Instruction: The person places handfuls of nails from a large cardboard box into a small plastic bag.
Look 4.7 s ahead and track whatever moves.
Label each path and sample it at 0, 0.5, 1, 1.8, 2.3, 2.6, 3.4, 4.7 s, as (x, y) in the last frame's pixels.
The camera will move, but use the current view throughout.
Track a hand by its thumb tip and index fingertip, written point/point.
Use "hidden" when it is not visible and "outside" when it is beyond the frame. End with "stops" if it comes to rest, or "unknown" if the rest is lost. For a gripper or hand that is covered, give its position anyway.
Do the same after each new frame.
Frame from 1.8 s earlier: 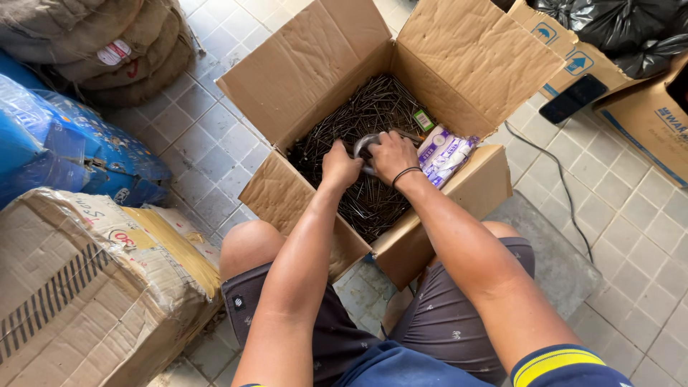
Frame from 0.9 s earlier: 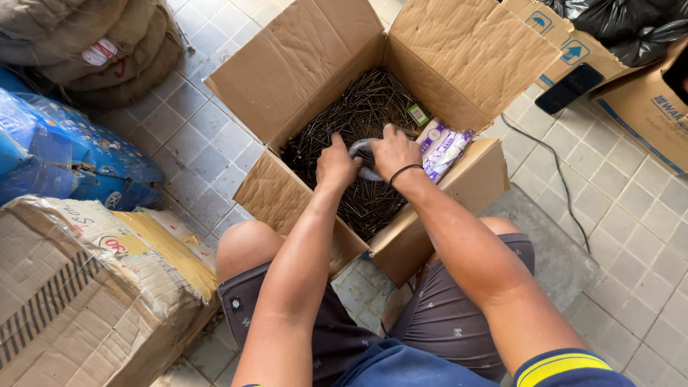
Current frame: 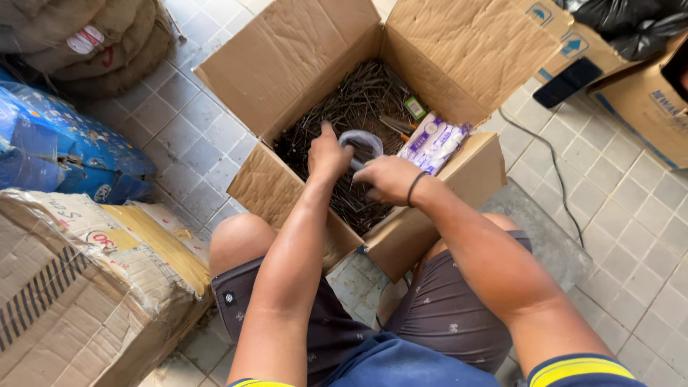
small clear plastic bag: (360, 149) (364, 160) (376, 161) (366, 163) (373, 152) stops
handful of dark nails: hidden hidden hidden (355, 191) (352, 166) (357, 164) (359, 160) (364, 136)
left hand: (344, 144)/(323, 124) (344, 136)/(330, 135) (354, 157)/(344, 148) (352, 143)/(342, 138) (339, 109)/(364, 128) (355, 123)/(369, 133) (371, 133)/(375, 143) (338, 119)/(348, 116)
right hand: (368, 194)/(362, 185) (343, 204)/(348, 180) (338, 214)/(349, 205) (348, 214)/(346, 204) (356, 173)/(352, 170) (347, 180)/(342, 175) (337, 172)/(344, 173) (345, 138)/(352, 143)

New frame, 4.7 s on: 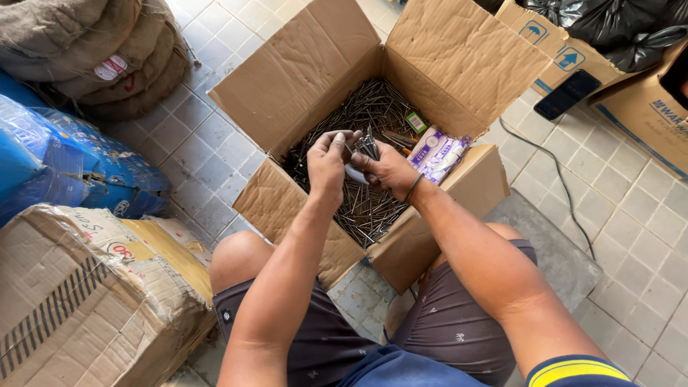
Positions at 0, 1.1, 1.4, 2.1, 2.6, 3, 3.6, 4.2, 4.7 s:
small clear plastic bag: (356, 170) (356, 170) (356, 170) (356, 170) (356, 170) (356, 165) (356, 158) stops
handful of dark nails: (367, 148) (357, 188) (361, 192) (369, 155) (382, 137) (361, 148) (359, 160) hidden hidden
left hand: (342, 133)/(351, 130) (381, 147)/(383, 150) (382, 150)/(381, 157) (315, 133)/(354, 137) (339, 130)/(334, 135) (350, 168)/(344, 174) (349, 159)/(347, 163) (351, 158)/(349, 166) (353, 169)/(344, 159)
right hand: (348, 151)/(356, 156) (339, 204)/(340, 191) (348, 192)/(345, 194) (372, 118)/(375, 127) (359, 134)/(372, 140) (358, 148)/(360, 146) (366, 168)/(367, 162) (372, 168)/(369, 165) (371, 161)/(369, 161)

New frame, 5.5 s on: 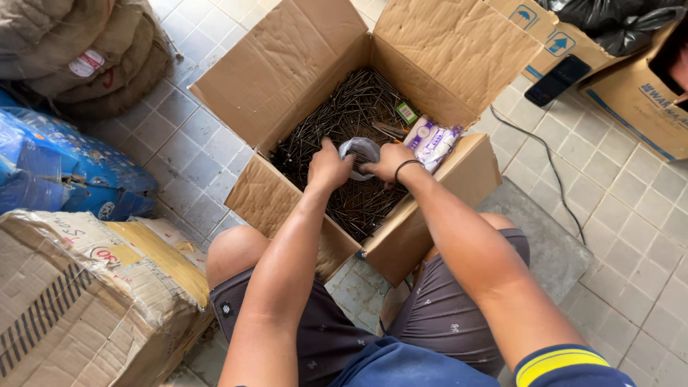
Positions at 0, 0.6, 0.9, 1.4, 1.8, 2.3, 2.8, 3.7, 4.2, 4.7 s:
small clear plastic bag: (359, 157) (364, 145) (361, 151) (364, 149) (354, 148) (355, 147) (357, 143) (350, 146) (354, 136) (354, 136)
left hand: (347, 155)/(326, 142) (346, 154)/(345, 153) (351, 146)/(349, 146) (346, 143)/(346, 149) (349, 140)/(343, 144) (356, 163)/(344, 148) (352, 147)/(330, 136) (346, 133)/(337, 136) (336, 121)/(342, 134) (360, 121)/(371, 131)
right hand: (358, 172)/(382, 165) (379, 148)/(383, 138) (363, 142)/(367, 130) (370, 144)/(374, 128) (366, 148)/(364, 146) (371, 162)/(372, 146) (364, 191)/(361, 189) (351, 204)/(353, 199) (341, 175)/(343, 181) (331, 185)/(327, 179)

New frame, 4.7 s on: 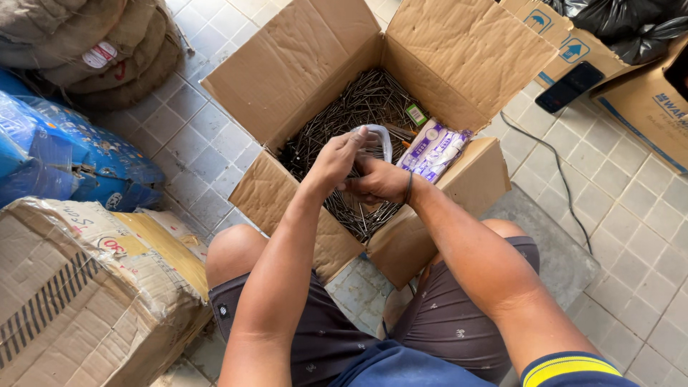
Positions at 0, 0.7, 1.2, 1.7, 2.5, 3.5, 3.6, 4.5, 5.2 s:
small clear plastic bag: (374, 143) (374, 143) (374, 143) (374, 143) (374, 143) (374, 143) (374, 143) (355, 153) (363, 147)
handful of dark nails: (356, 172) (373, 141) (360, 147) (349, 150) (399, 131) (385, 138) (380, 140) (357, 136) (367, 132)
left hand: (370, 124)/(380, 134) (334, 133)/(363, 145) (314, 133)/(351, 138) (315, 132)/(343, 139) (341, 117)/(353, 122) (388, 145)/(376, 144) (382, 146)/(374, 145) (343, 156)/(341, 156) (343, 152)/(339, 155)
right hand: (338, 187)/(335, 181) (389, 105)/(366, 143) (382, 110)/(348, 121) (343, 132)/(343, 118) (394, 101)/(395, 102) (392, 108)/(390, 111) (384, 111)/(381, 115) (357, 144)/(360, 147) (355, 152)/(358, 156)

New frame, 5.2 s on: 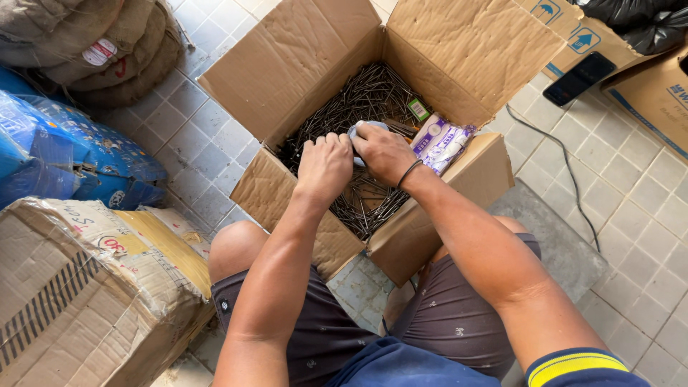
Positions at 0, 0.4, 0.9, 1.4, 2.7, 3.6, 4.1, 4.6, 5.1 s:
left hand: (345, 147)/(340, 150) (339, 113)/(333, 115) (356, 143)/(353, 140) (357, 146)/(351, 147) (354, 141)/(347, 138) (360, 147)/(351, 138) (354, 130)/(357, 133) (358, 131)/(349, 132) (358, 126)/(345, 129)
right hand: (357, 147)/(360, 150) (370, 129)/(372, 130) (367, 140)/(366, 143) (383, 152)/(379, 151) (380, 138)/(375, 142) (379, 135)/(384, 142) (381, 139)/(384, 140) (368, 201)/(372, 198) (354, 220)/(363, 202)

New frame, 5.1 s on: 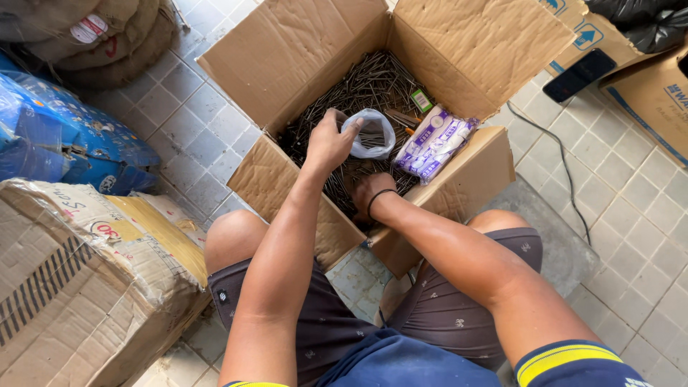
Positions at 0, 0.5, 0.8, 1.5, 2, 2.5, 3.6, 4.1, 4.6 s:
handful of dark nails: hidden hidden hidden (353, 177) (347, 164) (346, 160) (356, 168) (355, 160) (354, 151)
left hand: (360, 117)/(346, 119) (359, 118)/(346, 119) (353, 116)/(341, 118) (335, 97)/(331, 108) (339, 117)/(346, 132) (328, 114)/(350, 126) (374, 136)/(370, 121) (391, 144)/(388, 138) (335, 97)/(355, 98)
right hand: (352, 213)/(361, 195) (360, 195)/(366, 190) (355, 201)/(364, 196) (364, 186)/(372, 185) (354, 172)/(355, 173) (339, 174)/(341, 170) (331, 182)/(338, 186) (346, 194)/(343, 185) (334, 157)/(340, 166)

